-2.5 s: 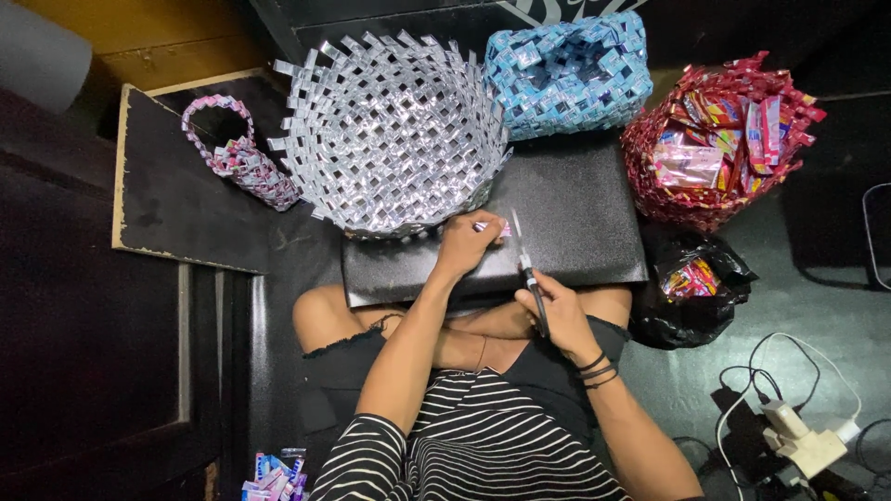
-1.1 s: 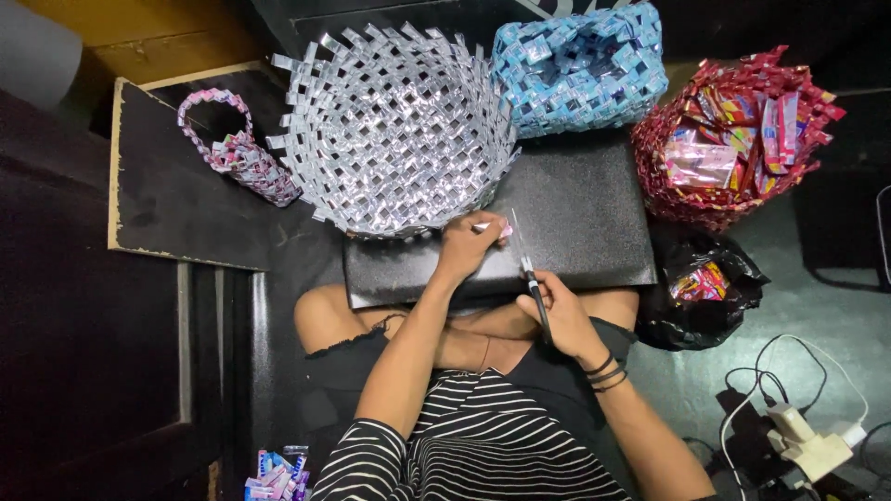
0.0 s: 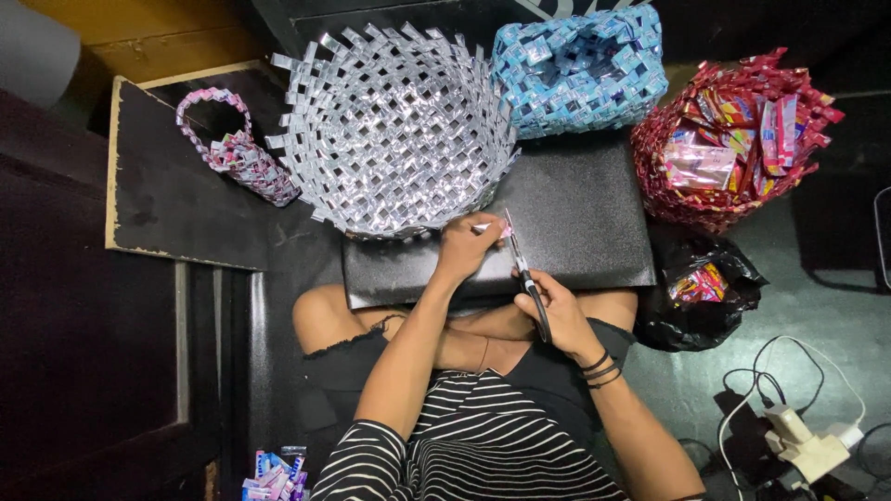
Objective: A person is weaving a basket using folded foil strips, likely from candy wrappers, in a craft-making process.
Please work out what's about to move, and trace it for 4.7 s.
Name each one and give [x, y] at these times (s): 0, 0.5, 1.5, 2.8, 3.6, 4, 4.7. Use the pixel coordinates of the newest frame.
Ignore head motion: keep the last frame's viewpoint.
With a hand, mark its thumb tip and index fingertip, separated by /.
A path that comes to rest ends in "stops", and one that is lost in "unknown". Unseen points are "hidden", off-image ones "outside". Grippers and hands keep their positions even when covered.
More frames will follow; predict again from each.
scissors with black and grey handles: [523, 270] [525, 271] [525, 271] [594, 190] [604, 199] stops
right hand: [517, 299]/[518, 279] [517, 300]/[519, 280] [518, 301]/[520, 279] [590, 220]/[599, 193] [487, 284]/[486, 256] [499, 285]/[491, 277] [727, 265]/[735, 268]

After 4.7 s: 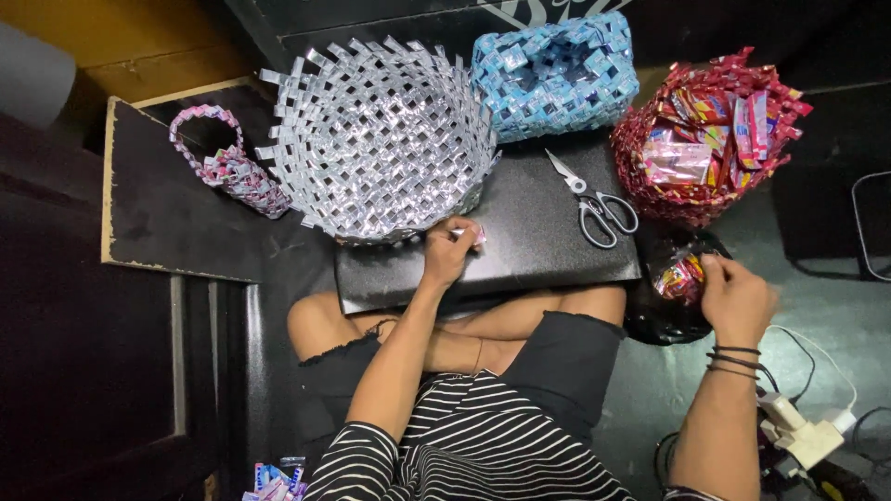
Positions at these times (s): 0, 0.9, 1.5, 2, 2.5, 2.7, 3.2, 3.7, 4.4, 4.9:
large silver woven foil basket: [381, 143] [381, 143] [381, 143] [381, 143] [381, 143] [381, 143] [381, 143] [381, 143] [381, 143] [353, 169]
pink and silver candy wrapper: [476, 235] [472, 226] [490, 227] [490, 226] [500, 234] [503, 248] [494, 246] [499, 245] [493, 239] [493, 239]
left hand: [475, 231]/[478, 232] [470, 230]/[483, 215] [485, 235]/[485, 215] [489, 240]/[485, 214] [491, 242]/[489, 214] [486, 234]/[495, 218] [486, 242]/[490, 231] [488, 240]/[488, 229] [491, 243]/[485, 222] [374, 254]/[368, 258]
right hand: [709, 260]/[718, 263] [476, 233]/[480, 223] [499, 224]/[499, 221] [497, 230]/[500, 223] [515, 225]/[514, 212] [513, 229]/[510, 217] [499, 229]/[504, 220] [497, 472]/[547, 453] [557, 160]/[554, 149] [497, 201]/[502, 177]

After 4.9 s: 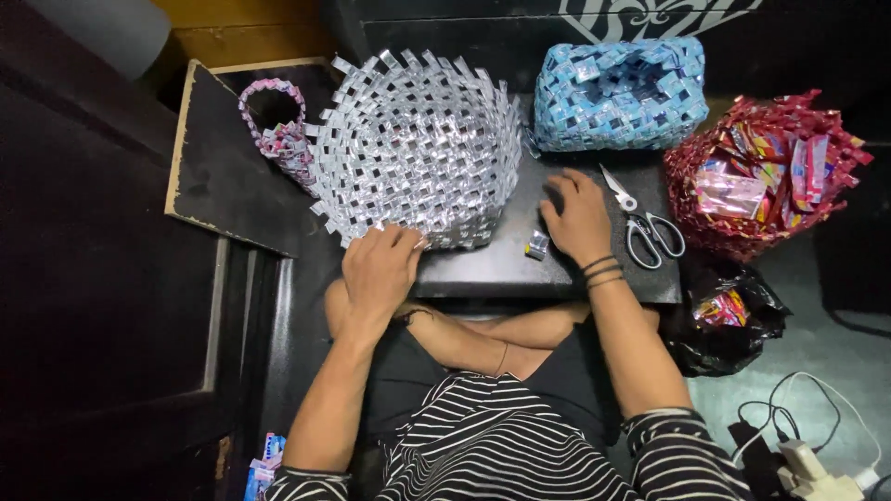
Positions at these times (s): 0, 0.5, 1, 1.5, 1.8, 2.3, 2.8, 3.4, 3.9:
large silver woven foil basket: [415, 153] [396, 161] [360, 179] [317, 202] [315, 198] [310, 199] [312, 197] [313, 199] [303, 214]
left hand: [423, 239]/[416, 243] [402, 252]/[399, 255] [357, 270]/[357, 274] [336, 289]/[351, 286] [341, 277]/[349, 279] [348, 276]/[353, 279] [350, 279]/[358, 285] [346, 274]/[353, 281] [300, 281]/[306, 286]
right hand: [543, 205]/[552, 182] [517, 170]/[524, 144] [490, 173]/[491, 157] [458, 138]/[463, 111] [457, 135]/[467, 103] [446, 140]/[469, 104] [462, 111]/[498, 93] [497, 189]/[509, 178] [415, 142]/[450, 111]

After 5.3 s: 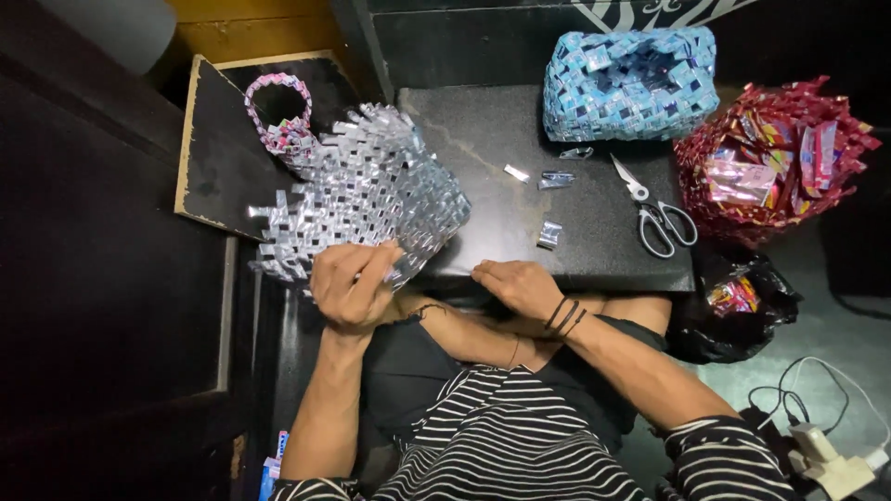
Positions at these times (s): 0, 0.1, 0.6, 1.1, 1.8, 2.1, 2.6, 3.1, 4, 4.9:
large silver woven foil basket: [365, 202] [373, 197] [413, 182] [420, 168] [413, 167] [414, 173] [410, 167] [437, 141] [464, 194] [451, 150]
pink and silver candy wrapper: [550, 235] [550, 235] [550, 235] [550, 235] [550, 235] [550, 235] [548, 247] [549, 236] hidden [556, 217]
bright folded foil strip: [517, 173] [517, 173] [517, 173] [517, 173] [517, 173] [517, 173] [520, 215] [524, 226] hidden hidden
left hand: [395, 246]/[396, 245] [405, 242]/[407, 240] [499, 231]/[499, 239] [502, 229]/[500, 224] [500, 248]/[498, 235] [459, 303]/[453, 290] [445, 270]/[408, 238] [477, 249]/[466, 229] [376, 249]/[383, 261] [353, 151]/[360, 149]
right hand: [486, 277]/[476, 271] [489, 271]/[482, 267] [684, 250]/[682, 242] [756, 292]/[762, 295] [565, 202]/[580, 175] [521, 183]/[543, 153] [525, 213]/[524, 208] [527, 243]/[530, 217] [560, 212]/[561, 221] [549, 217]/[552, 209]

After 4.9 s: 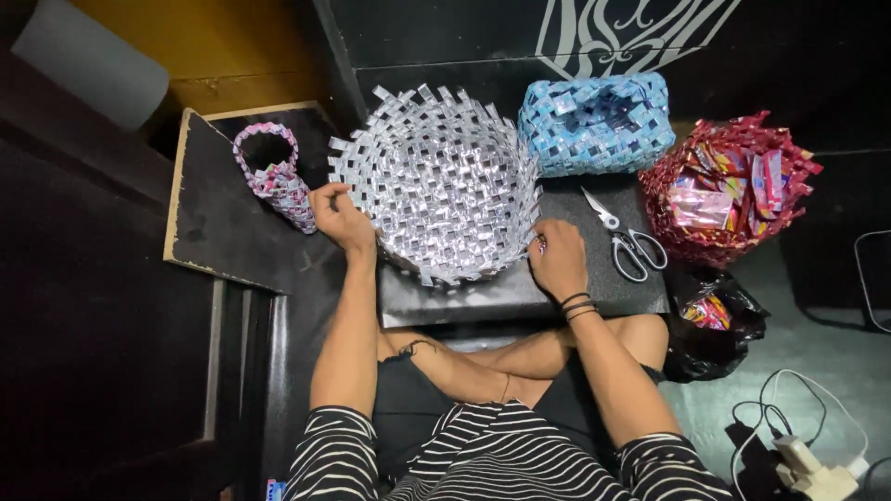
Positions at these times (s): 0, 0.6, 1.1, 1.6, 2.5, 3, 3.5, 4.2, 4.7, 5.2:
scissors with black and grey handles: [620, 232] [620, 232] [620, 232] [620, 232] [602, 208] [622, 228] stops
large silver woven foil basket: [437, 186] [436, 184] [440, 162] stops
pink and silver candy wrapper: [540, 244] [540, 246] [541, 244] [541, 244] [567, 253] [566, 252] [566, 251] [497, 260] stops
left hand: [345, 194]/[350, 191] [448, 296]/[422, 252] [451, 233]/[443, 237] [473, 229]/[463, 212] [506, 288]/[503, 282] [505, 283]/[503, 280] [506, 281]/[504, 280] [492, 270]/[490, 270] [488, 267]/[489, 268] [496, 271]/[490, 269]
right hand: [534, 243]/[537, 236] [528, 243]/[532, 239] [531, 241]/[534, 238] [529, 240]/[533, 237] [611, 207]/[613, 202] [561, 259]/[576, 253] [558, 261]/[572, 254] [502, 270]/[505, 264] [502, 267]/[501, 272] [505, 268]/[502, 272]

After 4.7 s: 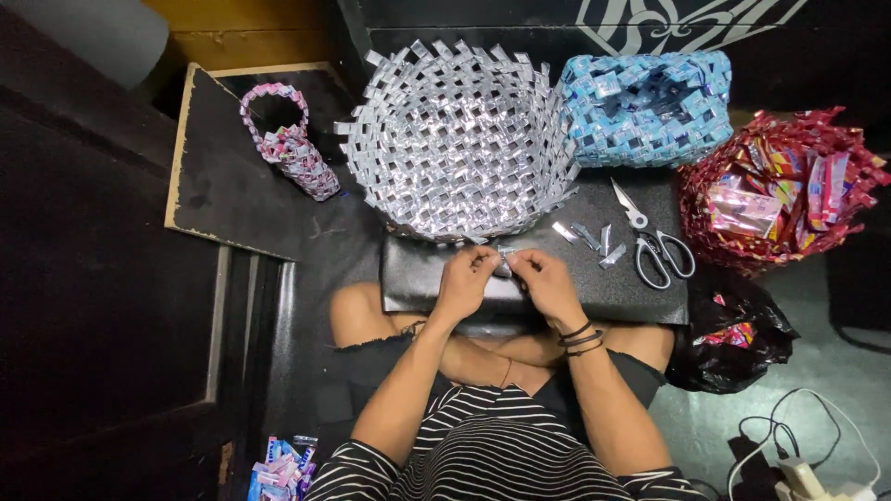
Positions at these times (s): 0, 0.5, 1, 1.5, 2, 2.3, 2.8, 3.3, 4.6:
pink and silver candy wrapper: [504, 259] [507, 252] [509, 253] [511, 254] [508, 252] [512, 257] [513, 260] [516, 269] [519, 311]
left hand: [495, 259]/[496, 259] [503, 264]/[498, 261] [505, 262]/[500, 261] [509, 267]/[501, 262] [507, 263]/[499, 259] [504, 261]/[501, 255] [509, 274]/[508, 262] [511, 286]/[506, 272] [501, 296]/[502, 304]
right hand: [511, 260]/[509, 264] [513, 261]/[510, 265] [515, 262]/[512, 266] [515, 266]/[517, 264] [512, 265]/[512, 261] [518, 263]/[516, 260] [517, 265]/[515, 267] [523, 272]/[517, 270] [534, 303]/[539, 309]

